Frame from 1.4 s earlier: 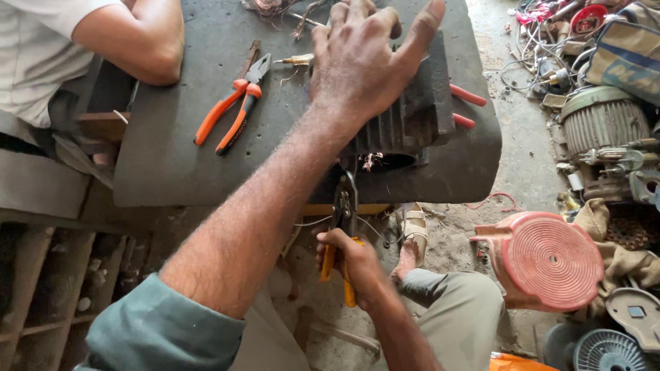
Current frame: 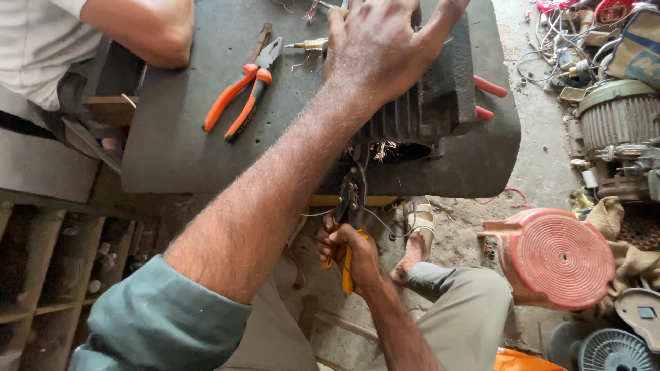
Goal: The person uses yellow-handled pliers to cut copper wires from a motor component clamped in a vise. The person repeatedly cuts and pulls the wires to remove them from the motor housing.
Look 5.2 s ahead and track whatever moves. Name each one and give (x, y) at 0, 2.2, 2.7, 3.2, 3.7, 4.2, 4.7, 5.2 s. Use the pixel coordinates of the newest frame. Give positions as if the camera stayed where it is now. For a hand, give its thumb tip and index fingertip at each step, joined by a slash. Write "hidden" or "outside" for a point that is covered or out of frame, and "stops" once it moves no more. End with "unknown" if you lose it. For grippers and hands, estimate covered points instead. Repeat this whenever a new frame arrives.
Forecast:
yellow-handled cutting pliers: (349, 218) (348, 221) (349, 221) (352, 223) (360, 255) (367, 255) (366, 261) (360, 267)
left hand: (456, 14)/outside (453, 20)/outside (451, 17)/outside (457, 16)/(424, 19) (416, 192)/(403, 157) (345, 190)/(347, 142) (378, 208)/(354, 137) (407, 227)/(388, 171)
right hand: (335, 236)/(329, 228) (338, 235)/(324, 239) (339, 233)/(323, 237) (338, 240)/(330, 252) (338, 271)/(347, 256) (344, 273)/(351, 258) (341, 275)/(349, 264) (341, 283)/(345, 271)

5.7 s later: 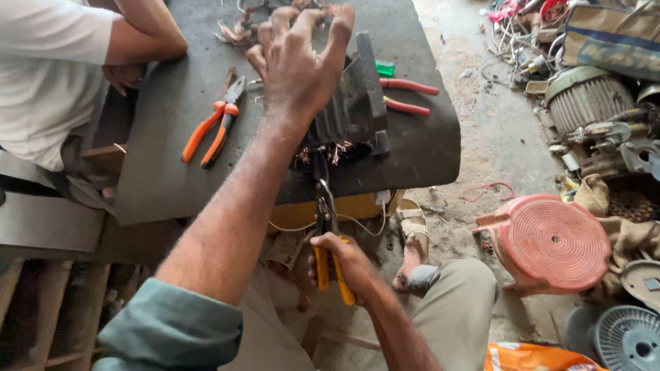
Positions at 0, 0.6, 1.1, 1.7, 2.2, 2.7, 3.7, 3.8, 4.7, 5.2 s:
yellow-handled cutting pliers: (327, 229) (330, 220) (321, 223) (315, 214) (311, 217) (335, 260) (327, 266) (324, 267) (319, 225) (316, 219)
left hand: (344, 20)/(321, 10) (339, 35)/(319, 22) (338, 38)/(319, 22) (338, 33)/(320, 24) (339, 34)/(319, 35) (319, 65)/(302, 57) (334, 199)/(311, 147) (344, 202)/(318, 149) (352, 38)/(325, 24) (350, 37)/(327, 19)
right hand: (319, 237)/(310, 244) (323, 231)/(314, 239) (314, 233)/(303, 237) (306, 225)/(293, 229) (295, 229)/(301, 239) (312, 277)/(316, 274) (312, 287)/(331, 265) (307, 286)/(327, 254) (313, 232)/(294, 229) (304, 233)/(295, 221)

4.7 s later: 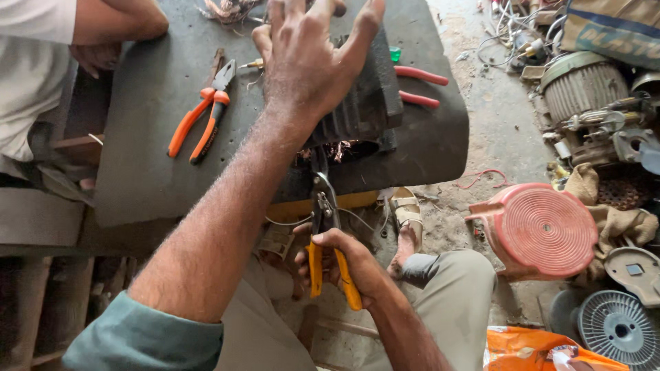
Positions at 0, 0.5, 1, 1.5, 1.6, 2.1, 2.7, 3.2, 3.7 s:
yellow-handled cutting pliers: (326, 229) (322, 220) (321, 212) (319, 216) (320, 217) (344, 256) (368, 255) (373, 256) (438, 204)
left hand: (373, 20)/outside (371, 18)/outside (381, 19)/(344, 22) (380, 12)/(342, 25) (379, 12)/(342, 27) (380, 34)/(358, 22) (316, 189)/(309, 145) (335, 194)/(304, 141) (341, 194)/(327, 158)
right hand: (321, 237)/(299, 232) (309, 237)/(298, 222) (306, 231)/(313, 229) (308, 229)/(302, 233) (307, 230)/(308, 237) (323, 278)/(329, 262) (346, 274)/(353, 260) (347, 275)/(363, 256) (402, 216)/(447, 201)

